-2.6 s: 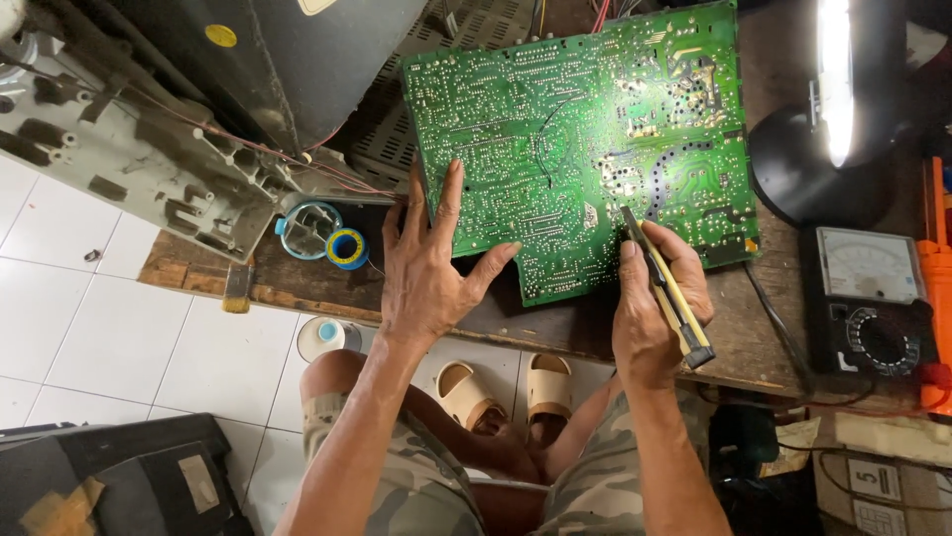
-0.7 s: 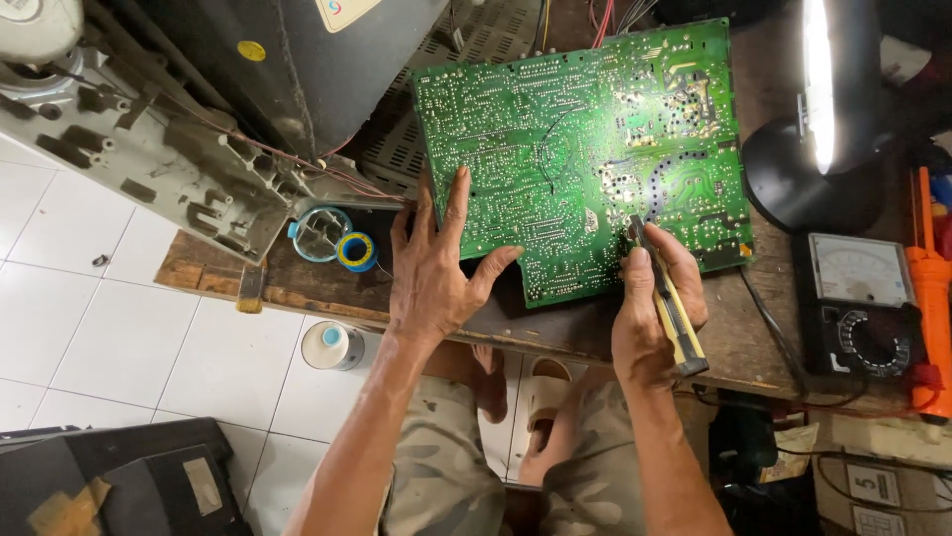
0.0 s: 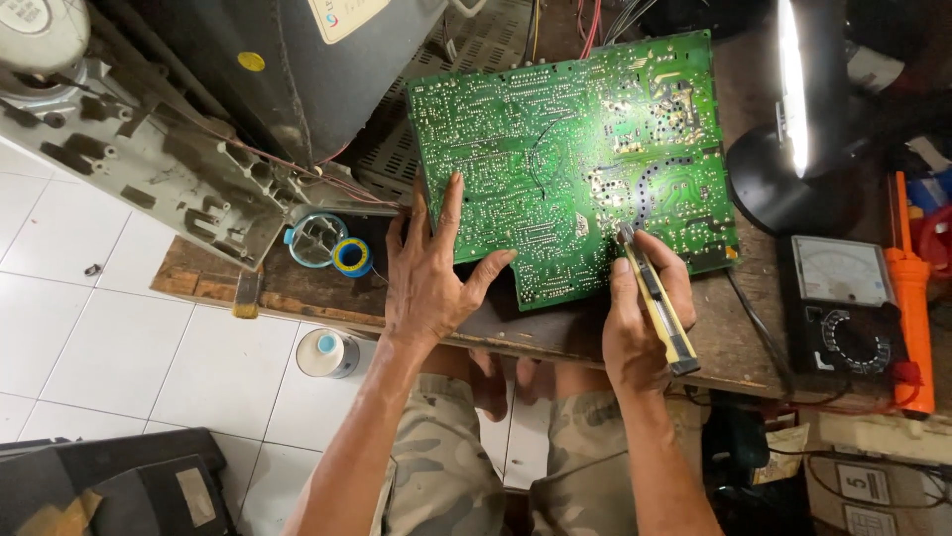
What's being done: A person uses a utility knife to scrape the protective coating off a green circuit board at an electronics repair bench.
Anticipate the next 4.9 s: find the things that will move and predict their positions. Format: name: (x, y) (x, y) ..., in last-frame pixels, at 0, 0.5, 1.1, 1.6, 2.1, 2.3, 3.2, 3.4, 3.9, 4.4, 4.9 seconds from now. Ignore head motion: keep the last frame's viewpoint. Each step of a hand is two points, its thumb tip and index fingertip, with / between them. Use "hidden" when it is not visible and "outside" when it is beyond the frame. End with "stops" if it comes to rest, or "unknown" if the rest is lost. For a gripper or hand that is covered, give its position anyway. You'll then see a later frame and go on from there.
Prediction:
yellow and black utility knife: (659, 301) (662, 301) (662, 299) (657, 304) (650, 301) (646, 301) (640, 309) (641, 310) (639, 309) (626, 311) (624, 302)
right hand: (630, 261)/(643, 235) (631, 255)/(636, 239) (625, 258)/(633, 239) (622, 258)/(627, 242) (619, 263)/(629, 245) (613, 264)/(625, 247) (610, 271)/(618, 259) (610, 271)/(617, 259) (606, 272)/(618, 262) (596, 273)/(610, 260) (592, 269)/(608, 252)

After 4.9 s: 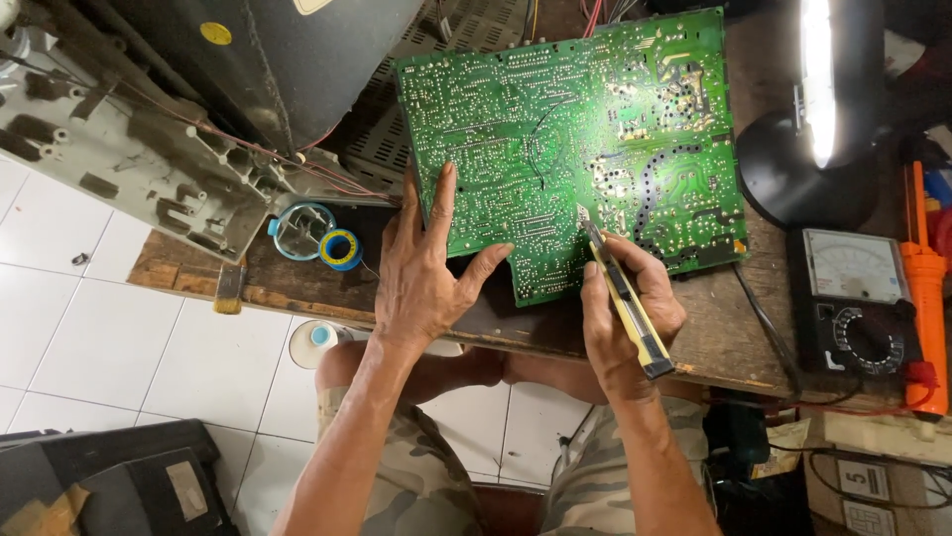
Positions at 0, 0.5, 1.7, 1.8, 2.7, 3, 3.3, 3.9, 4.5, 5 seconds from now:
yellow and black utility knife: (628, 298) (637, 297) (645, 301) (649, 302) (726, 326) (709, 331) (710, 328) (708, 329) (621, 308) (604, 296)
left hand: (514, 245)/(451, 159) (516, 245)/(451, 156) (511, 245)/(448, 159) (512, 245)/(450, 159) (515, 245)/(418, 152) stops
right hand: (594, 263)/(612, 245) (600, 262)/(616, 245) (609, 263)/(625, 247) (616, 263)/(631, 249) (689, 276)/(703, 258) (670, 282)/(690, 264) (676, 279)/(691, 263) (668, 280)/(676, 265) (574, 266)/(581, 241) (554, 260)/(560, 243)

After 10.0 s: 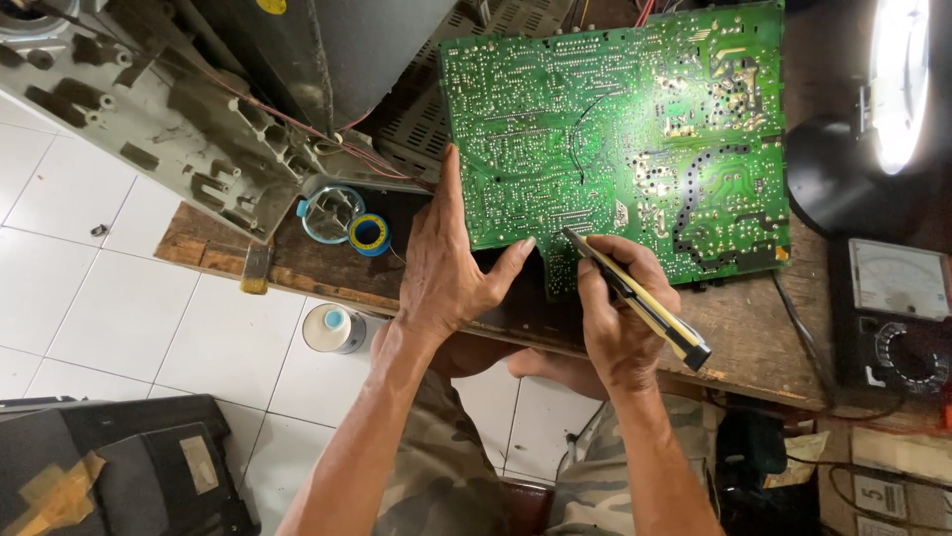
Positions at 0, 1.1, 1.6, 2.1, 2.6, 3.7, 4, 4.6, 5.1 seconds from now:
yellow and black utility knife: (638, 298) (656, 298) (654, 297) (624, 292) (566, 252) (572, 273) (564, 282) (548, 288) (549, 289)
left hand: (533, 248)/(449, 149) (517, 235)/(453, 149) (512, 230)/(477, 149) (481, 216)/(452, 145) (482, 212)/(446, 142) (468, 226)/(426, 161) (467, 215)/(447, 167) (481, 218)/(453, 177) (481, 221)/(453, 179)
right hand: (593, 263)/(594, 243) (617, 252)/(627, 228) (617, 252)/(628, 228) (571, 247)/(589, 227) (514, 221)/(531, 193) (536, 240)/(547, 216) (517, 246)/(529, 221) (502, 251)/(507, 229) (504, 255)/(503, 233)

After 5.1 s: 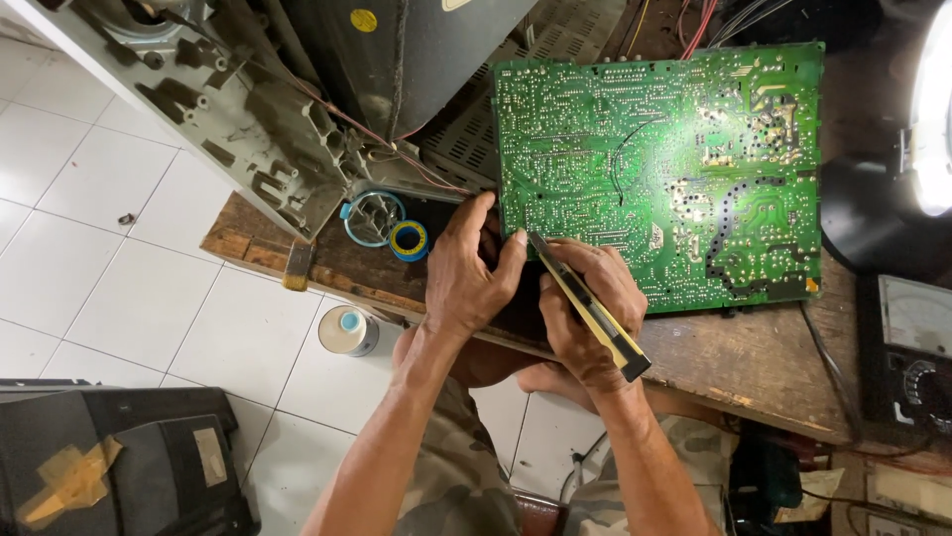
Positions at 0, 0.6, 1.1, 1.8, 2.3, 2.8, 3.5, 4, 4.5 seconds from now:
yellow and black utility knife: (589, 305) (599, 298) (623, 265) (598, 228) (593, 227) stops
right hand: (546, 269)/(547, 248) (550, 262)/(554, 239) (576, 227)/(586, 205) (552, 199)/(569, 174) stops

